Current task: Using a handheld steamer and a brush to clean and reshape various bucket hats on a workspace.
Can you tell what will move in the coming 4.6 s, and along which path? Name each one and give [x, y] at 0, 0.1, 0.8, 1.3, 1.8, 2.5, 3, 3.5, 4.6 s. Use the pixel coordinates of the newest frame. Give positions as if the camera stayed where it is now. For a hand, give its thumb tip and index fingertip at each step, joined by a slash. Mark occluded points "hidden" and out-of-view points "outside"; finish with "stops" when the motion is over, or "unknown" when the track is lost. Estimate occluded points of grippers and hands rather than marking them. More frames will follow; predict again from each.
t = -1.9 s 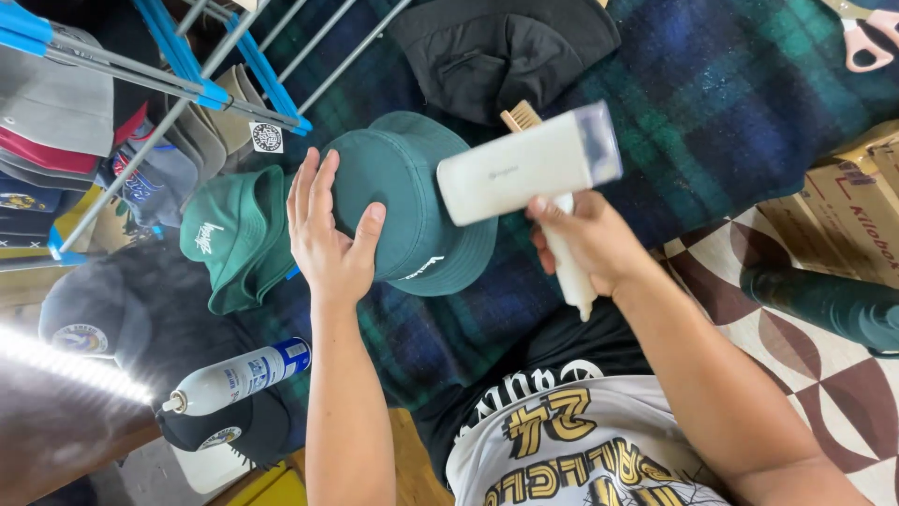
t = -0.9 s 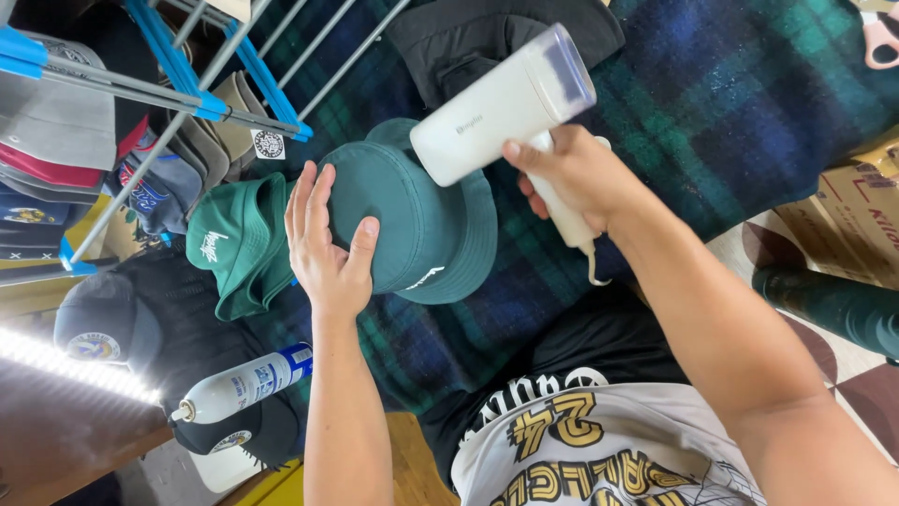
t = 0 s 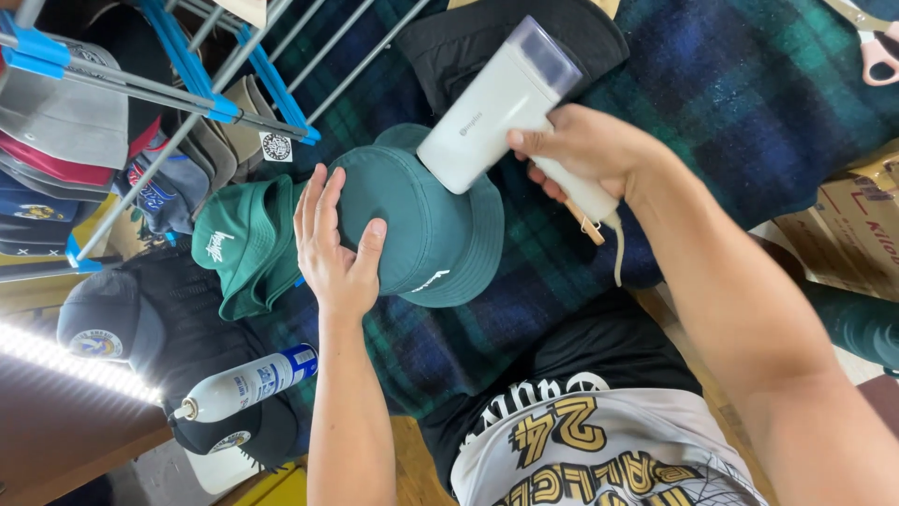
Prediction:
white handheld steamer: [501, 110] [515, 128] [522, 275] [536, 234] [538, 238] [546, 212] [537, 228] [521, 167] [520, 286]
right hand: [509, 139]/[524, 156] [514, 164]/[531, 173] [513, 300]/[515, 294] [516, 275]/[515, 278] [523, 275]/[520, 286] [532, 252]/[537, 261] [521, 269]/[525, 272] [516, 222]/[526, 222] [488, 323]/[495, 327]

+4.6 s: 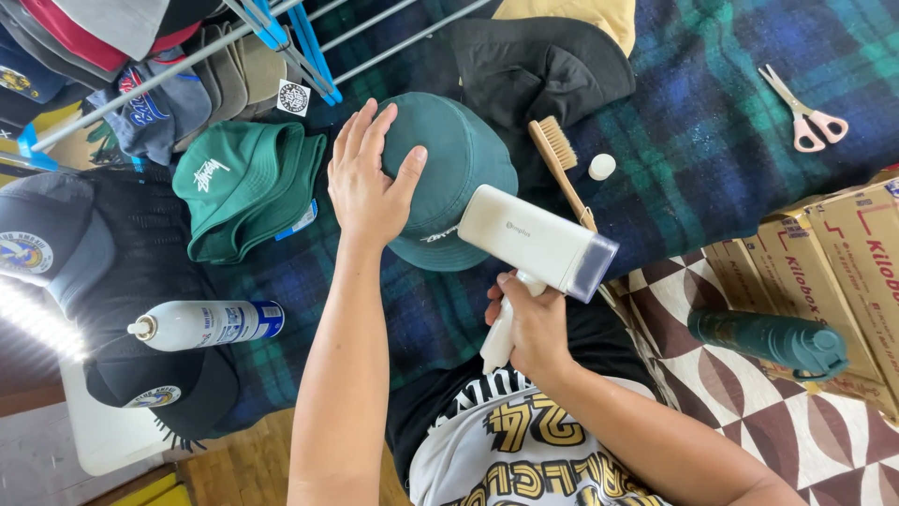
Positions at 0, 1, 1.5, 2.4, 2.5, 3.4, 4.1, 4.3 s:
white handheld steamer: [535, 245] [537, 264] [489, 296] [383, 295] [393, 297] [422, 296] [471, 302] [500, 298]
left hand: [420, 146]/[396, 109] [392, 249]/[373, 237] [405, 253]/[393, 235] [312, 278]/[312, 269] [313, 278]/[312, 270] [325, 279]/[327, 271] [341, 274]/[337, 268] [370, 269]/[361, 259]
right hand: [499, 276]/[504, 281] [504, 294]/[511, 286] [515, 309]/[514, 299] [415, 330]/[414, 310] [426, 333]/[424, 312] [443, 333]/[454, 313] [517, 315]/[504, 307] [533, 324]/[532, 299]

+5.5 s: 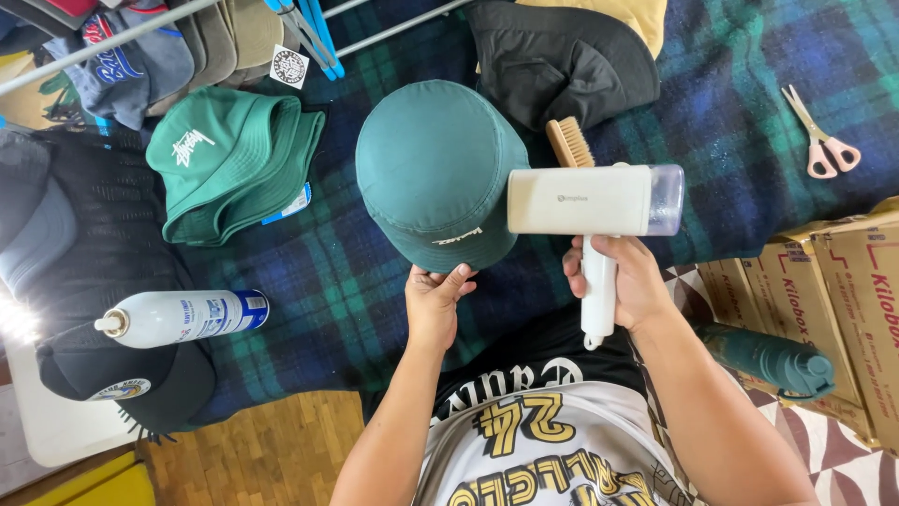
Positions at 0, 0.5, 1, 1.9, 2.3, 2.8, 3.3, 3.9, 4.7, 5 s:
white handheld steamer: [594, 204] [598, 170] [594, 119] [451, 44] [368, 68] [302, 109] [296, 125] [436, 60] [580, 93] [593, 136]
right hand: [593, 240]/[575, 242] [585, 205]/[575, 211] [597, 159]/[586, 167] [481, 72]/[495, 57] [402, 82]/[416, 62] [344, 134]/[353, 99] [358, 145]/[400, 129] [468, 76]/[487, 73] [588, 119]/[571, 136] [590, 173]/[577, 182]

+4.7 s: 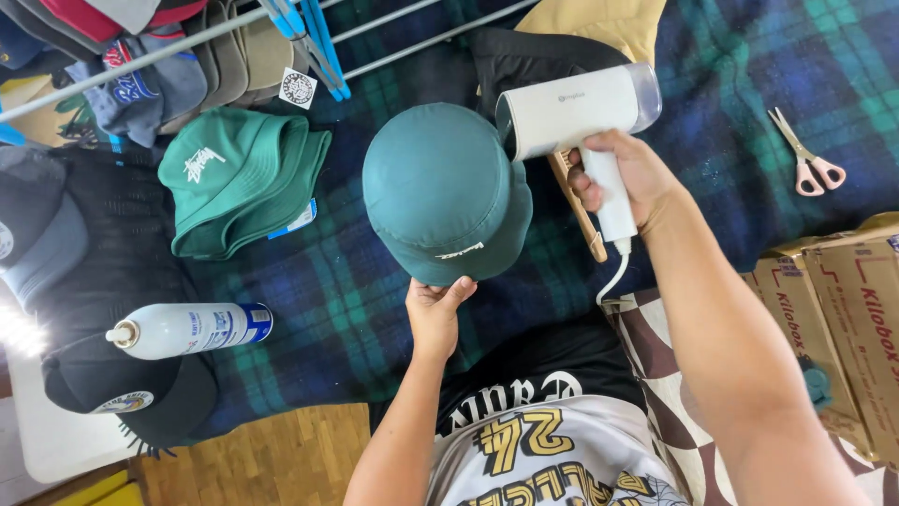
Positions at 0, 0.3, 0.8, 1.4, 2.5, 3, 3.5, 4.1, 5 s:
white handheld steamer: [579, 114] [592, 155] [588, 213] [585, 211] [590, 162] [581, 126] [596, 164] [580, 243] [574, 252]
left hand: [468, 280]/[444, 265] [468, 279]/[444, 265] [467, 279]/[443, 263] [468, 280]/[445, 266] [464, 283]/[441, 268] [467, 281]/[443, 270] [466, 279]/[444, 267] [428, 271]/[424, 271] [401, 254]/[375, 235]
right hand: [587, 138]/[571, 155] [590, 190]/[577, 199] [578, 243]/[571, 249] [574, 240]/[570, 244] [582, 198]/[577, 203] [585, 155]/[580, 168] [590, 199]/[582, 208] [552, 275]/[556, 279] [542, 287]/[547, 286]

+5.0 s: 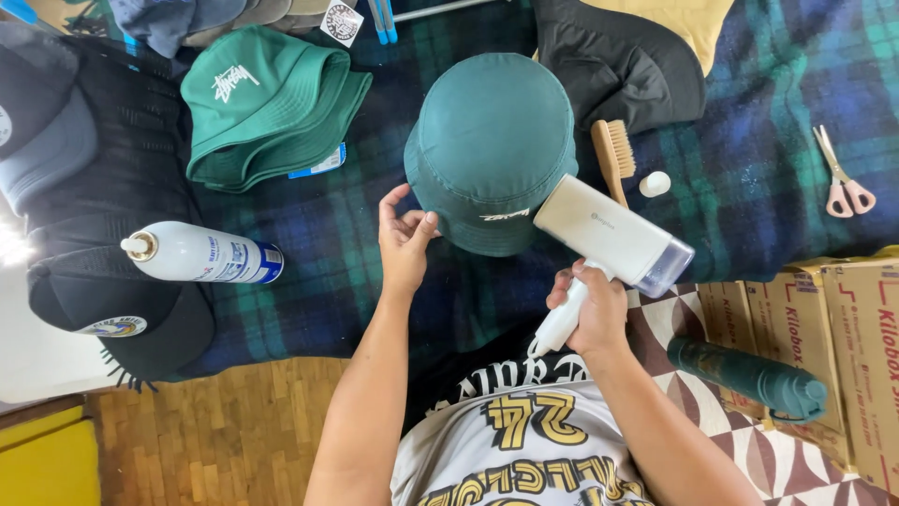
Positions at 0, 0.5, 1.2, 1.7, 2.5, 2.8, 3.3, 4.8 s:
white handheld steamer: [612, 236] [603, 249] [543, 273] [461, 273] [406, 245] [400, 247] [395, 244] [436, 277]
left hand: [433, 213]/[406, 190] [432, 224]/[405, 187] [427, 217]/[394, 179] [429, 217]/[397, 182] [357, 222]/[349, 205] stops
right hand: [573, 267]/[577, 267] [561, 275]/[563, 275] [521, 295]/[530, 288] [460, 329]/[493, 294] [402, 302]/[435, 275] [392, 304]/[430, 277] [387, 301]/[424, 274] [445, 325]/[467, 297]

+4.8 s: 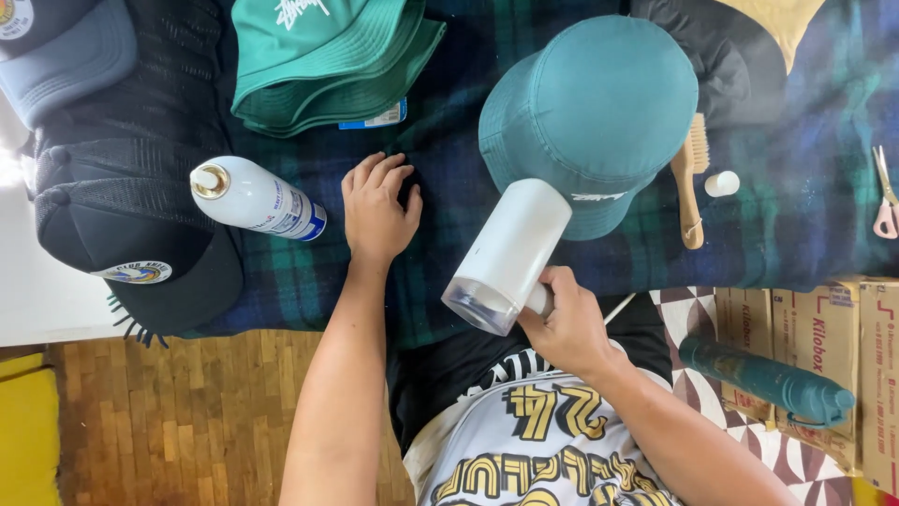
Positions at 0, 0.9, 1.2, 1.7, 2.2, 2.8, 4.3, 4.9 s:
white handheld steamer: [507, 256] [529, 259] [541, 258] [541, 259] [553, 264] [667, 254] [730, 167] [758, 121]
left hand: [415, 186]/[411, 169] [416, 187]/[412, 171] [414, 186]/[412, 171] [417, 186]/[412, 168] [495, 174]/[477, 132] [505, 194]/[471, 146] [574, 231]/[498, 155] [577, 229]/[497, 153]
right hand: [514, 306]/[540, 280] [536, 308]/[558, 284] [543, 307]/[577, 284] [544, 308]/[577, 287] [563, 305]/[592, 289] [633, 276]/[612, 274] [720, 201]/[704, 211] [751, 154]/[732, 172]

